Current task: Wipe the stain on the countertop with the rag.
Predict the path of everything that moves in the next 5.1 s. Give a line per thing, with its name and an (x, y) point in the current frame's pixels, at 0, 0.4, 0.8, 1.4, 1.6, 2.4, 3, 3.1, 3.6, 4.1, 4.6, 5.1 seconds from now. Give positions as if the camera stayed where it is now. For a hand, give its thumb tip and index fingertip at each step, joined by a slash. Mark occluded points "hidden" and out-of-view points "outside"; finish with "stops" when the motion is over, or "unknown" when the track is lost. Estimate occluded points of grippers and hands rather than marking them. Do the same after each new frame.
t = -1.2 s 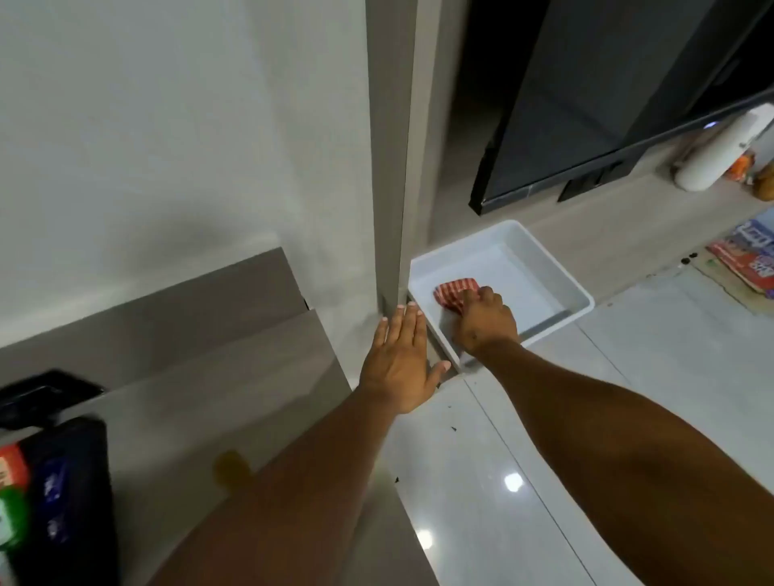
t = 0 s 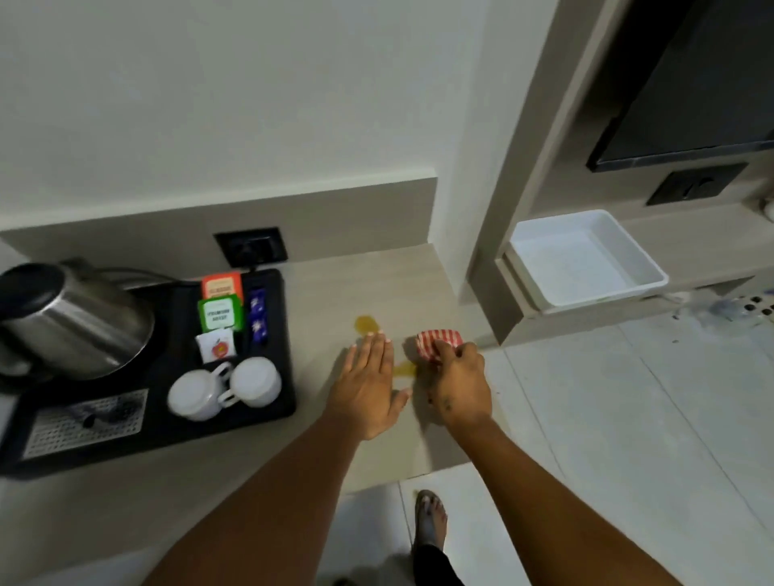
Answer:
red and white checkered rag: (438, 343) (436, 382) (419, 309) (375, 285) (390, 283) (340, 295) (359, 316) (340, 341) (384, 336) (450, 378) (421, 412) (392, 380)
left hand: (407, 385)/(386, 337) (351, 442)/(328, 394) (352, 444)/(329, 397) (352, 448)/(331, 396) (353, 450)/(331, 396) (353, 448)/(330, 394) (352, 457)/(316, 409) (351, 462)/(313, 413) (347, 478)/(308, 426) (342, 497)/(308, 427) (348, 495)/(315, 418) (357, 475)/(320, 410)
right hand: (432, 376)/(442, 342) (422, 410)/(434, 379) (395, 324)/(416, 303) (372, 304)/(373, 283) (391, 300)/(389, 282) (334, 319)/(329, 294) (351, 342)/(347, 315) (337, 373)/(330, 343) (369, 365)/(373, 333) (434, 402)/(446, 368) (404, 446)/(415, 410) (376, 424)/(386, 380)

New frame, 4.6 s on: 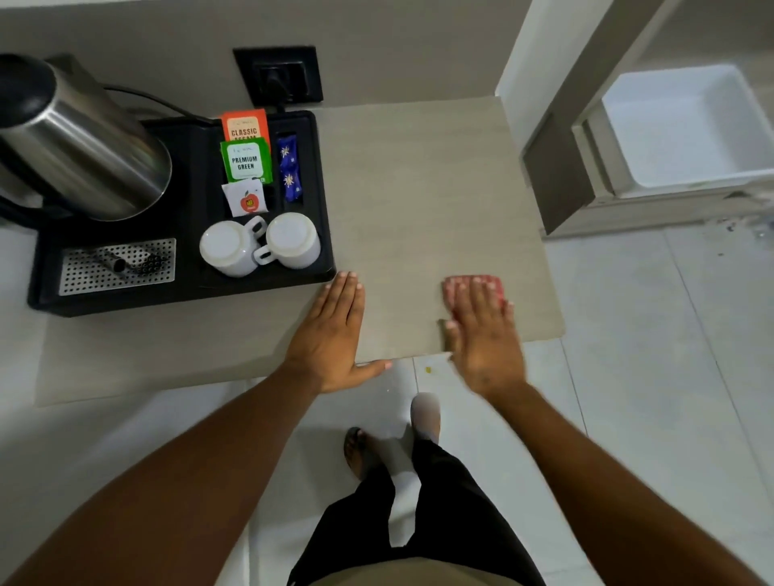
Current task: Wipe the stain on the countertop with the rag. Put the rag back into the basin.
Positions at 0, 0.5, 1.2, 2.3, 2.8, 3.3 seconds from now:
red and white checkered rag: (473, 290) (443, 253) (411, 202) (476, 238) (584, 177) (673, 111)
left hand: (389, 361)/(355, 286) (399, 344)/(361, 279) (400, 346)/(364, 280) (400, 344)/(361, 277) (510, 232)/(471, 178) (649, 155)/(606, 105)
right hand: (452, 322)/(464, 289) (422, 297)/(435, 254) (401, 245)/(402, 206) (468, 264)/(469, 234) (577, 210)/(578, 168) (654, 153)/(658, 104)

